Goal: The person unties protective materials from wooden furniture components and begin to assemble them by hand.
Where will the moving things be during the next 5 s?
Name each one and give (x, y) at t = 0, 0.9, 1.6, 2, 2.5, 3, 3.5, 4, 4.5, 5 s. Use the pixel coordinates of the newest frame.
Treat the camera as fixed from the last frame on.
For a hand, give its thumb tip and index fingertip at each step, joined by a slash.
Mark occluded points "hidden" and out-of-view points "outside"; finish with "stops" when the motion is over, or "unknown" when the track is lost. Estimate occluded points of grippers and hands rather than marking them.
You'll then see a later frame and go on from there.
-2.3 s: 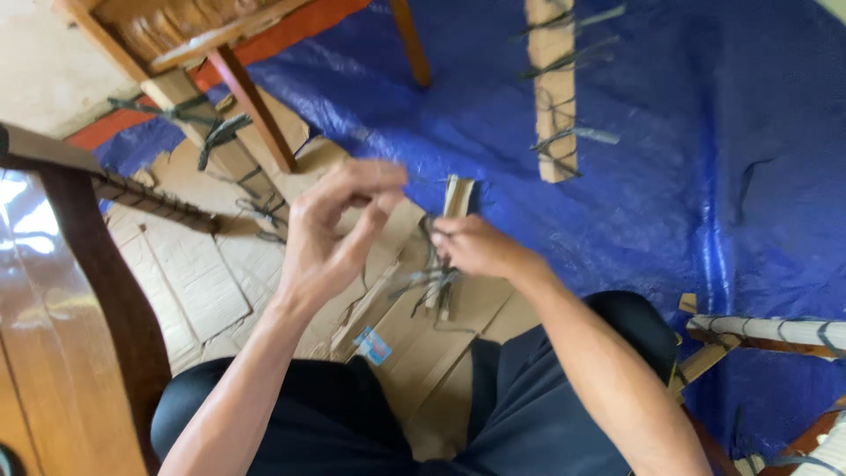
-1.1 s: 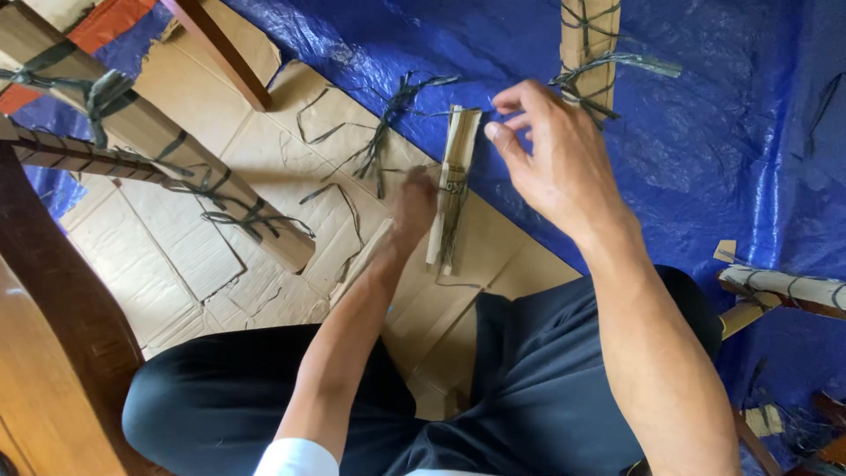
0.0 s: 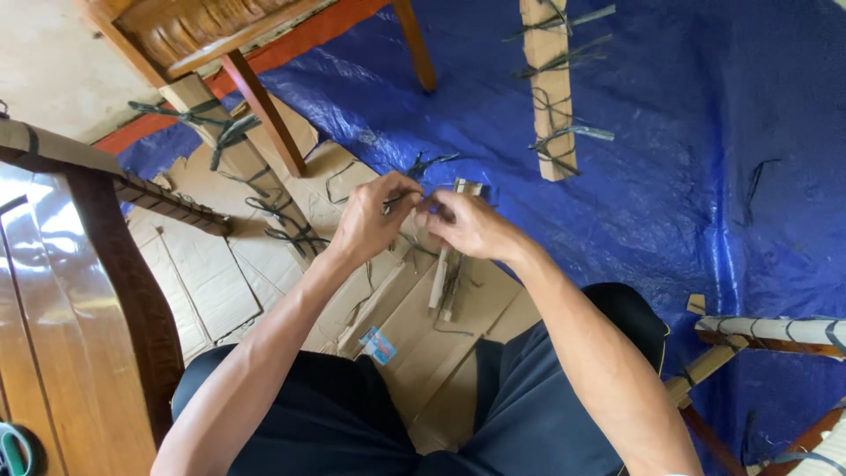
single strand of dark twine: (412, 212) (378, 192) (378, 190) (378, 191) (370, 186) (357, 256) (364, 258) (342, 257) (332, 261) (327, 257)
left hand: (415, 201)/(415, 191) (348, 186)/(349, 183) (347, 184)/(347, 181) (348, 186)/(347, 182) (323, 182)/(326, 174) (243, 210)/(243, 198) (324, 270)/(323, 255) (300, 265)/(304, 265) (300, 275)/(301, 272) (314, 264)/(303, 267)
right hand: (420, 218)/(425, 217) (402, 201)/(406, 212) (405, 193)/(407, 205) (405, 192)/(408, 202) (403, 189)/(406, 198) (398, 209)/(402, 210) (347, 249)/(349, 250) (335, 272)/(330, 269) (312, 284)/(327, 274) (332, 264)/(339, 266)

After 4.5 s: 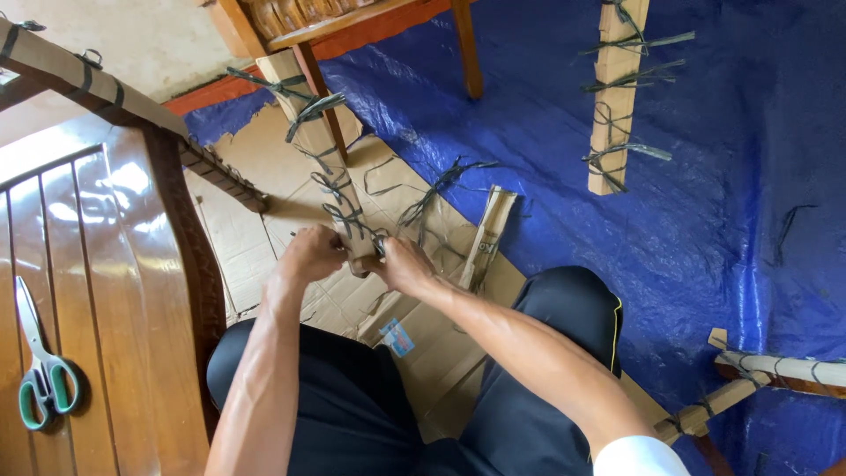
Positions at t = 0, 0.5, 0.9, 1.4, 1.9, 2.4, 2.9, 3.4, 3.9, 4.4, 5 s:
single strand of dark twine: (377, 246) (372, 242) (376, 240) (366, 257) (367, 255) (366, 253) (366, 254) (364, 255) (356, 250) (369, 249) (352, 248)
left hand: (344, 255)/(345, 252) (359, 247)/(348, 247) (359, 247)/(352, 255) (363, 264)/(364, 263) (365, 261)/(363, 259) (363, 256)/(360, 257) (368, 266)/(368, 256) (363, 262)/(366, 249) (358, 257)/(362, 248) (371, 258)/(363, 248) (390, 268)/(386, 244)
right hand: (357, 265)/(371, 257) (375, 249)/(381, 252) (392, 239)/(383, 235) (384, 260)/(383, 262) (396, 264)/(387, 257) (378, 264)/(381, 255) (371, 252)/(381, 250) (363, 256)/(373, 256) (372, 256)/(362, 251) (369, 246)/(369, 244) (376, 268)/(362, 246)

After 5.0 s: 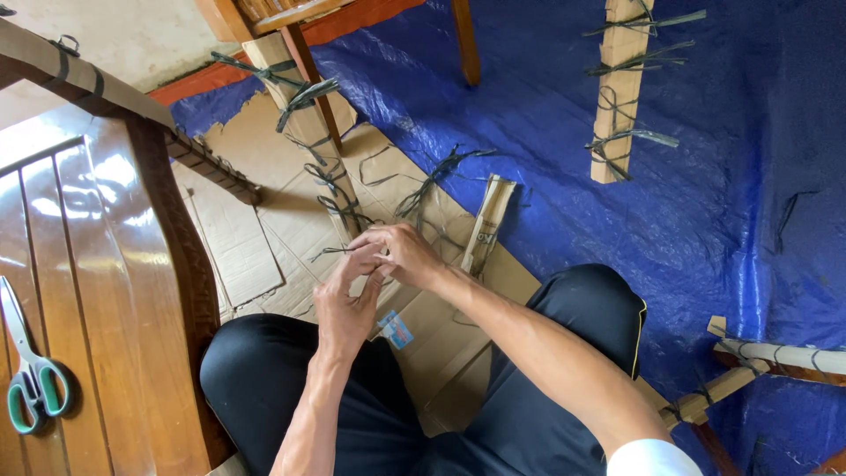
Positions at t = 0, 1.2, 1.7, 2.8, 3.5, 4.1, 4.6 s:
single strand of dark twine: (344, 250) (363, 253) (359, 259) (362, 247) stops
left hand: (384, 270)/(378, 246) (357, 252)/(350, 253) (350, 248)/(360, 256) (362, 248)/(356, 236) (349, 244)/(346, 245) (351, 251)/(353, 257) (353, 249)/(352, 254)
right hand: (369, 268)/(354, 247) (367, 251)/(363, 246) (365, 256)/(363, 249) (370, 243)/(374, 241) (360, 250)/(359, 245) (365, 238)/(364, 234) (358, 245)/(357, 237)

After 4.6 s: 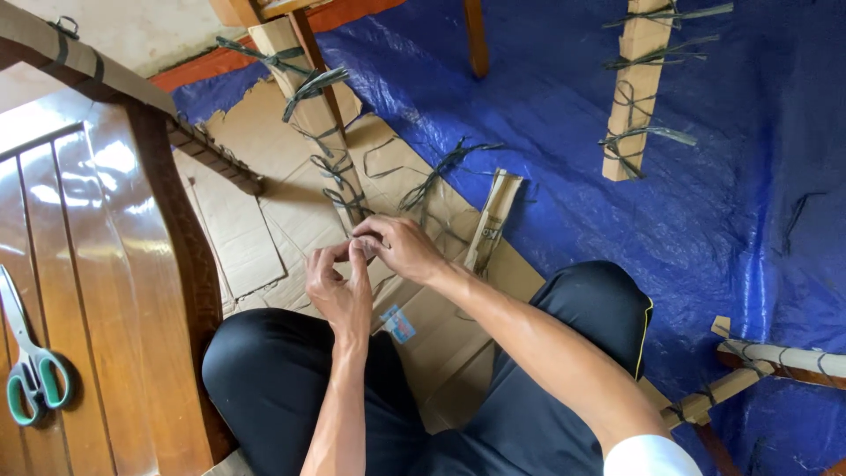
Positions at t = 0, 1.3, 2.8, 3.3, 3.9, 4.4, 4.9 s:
left hand: (355, 243)/(354, 247) (361, 241)/(353, 237) (343, 232)/(350, 233) (335, 227)/(342, 229) (397, 227)/(396, 222) (433, 252)/(435, 240) (433, 259)/(437, 246)
right hand: (360, 239)/(359, 230) (377, 235)/(363, 225) (381, 233)/(387, 230) (396, 219)/(400, 217) (448, 248)/(454, 244) (485, 237)/(490, 233) (488, 229)/(493, 219)

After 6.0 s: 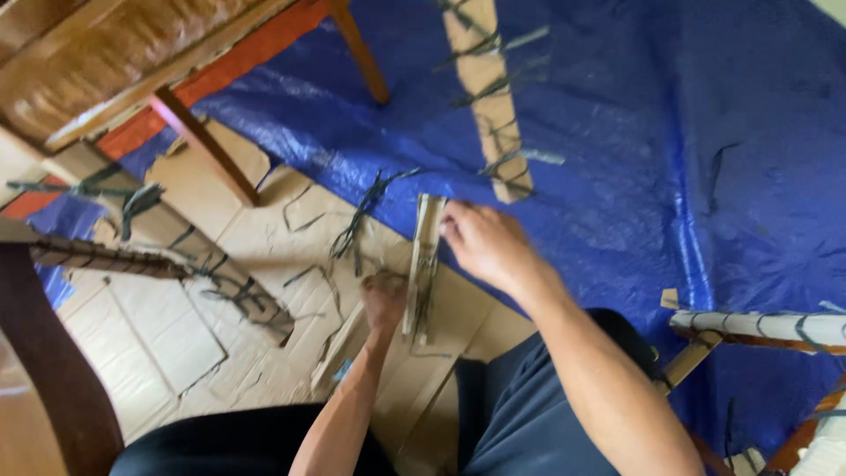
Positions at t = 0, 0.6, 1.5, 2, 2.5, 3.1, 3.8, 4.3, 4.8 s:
bundle of dark plastic twine: (364, 210) (364, 210) (376, 191) (385, 194) (382, 194) (373, 171) (367, 184) (377, 184) (365, 188)
left hand: (400, 284)/(394, 273) (356, 230)/(344, 222) (377, 239)/(372, 233) (386, 241)/(377, 225) (389, 231)/(380, 220) (386, 231)/(380, 201) (398, 253)/(402, 224) (375, 231)/(383, 214) (387, 207)/(386, 195)
right hand: (445, 226)/(447, 226) (406, 249)/(407, 235) (388, 254)/(391, 235) (384, 254)/(387, 239) (393, 231)/(396, 223) (392, 202)/(412, 207) (391, 198)/(389, 204) (390, 200)/(394, 205) (396, 206)/(396, 210)

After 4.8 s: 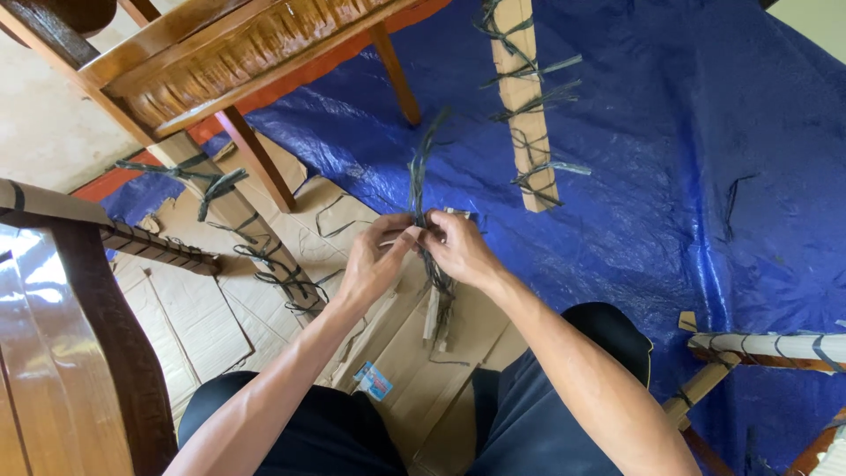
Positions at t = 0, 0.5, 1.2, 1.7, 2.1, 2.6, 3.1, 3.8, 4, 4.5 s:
left hand: (412, 231)/(410, 220) (415, 216)/(415, 215) (409, 201)/(416, 198) (407, 199)/(416, 198) (400, 197)/(410, 194) (396, 193)/(406, 193) stops

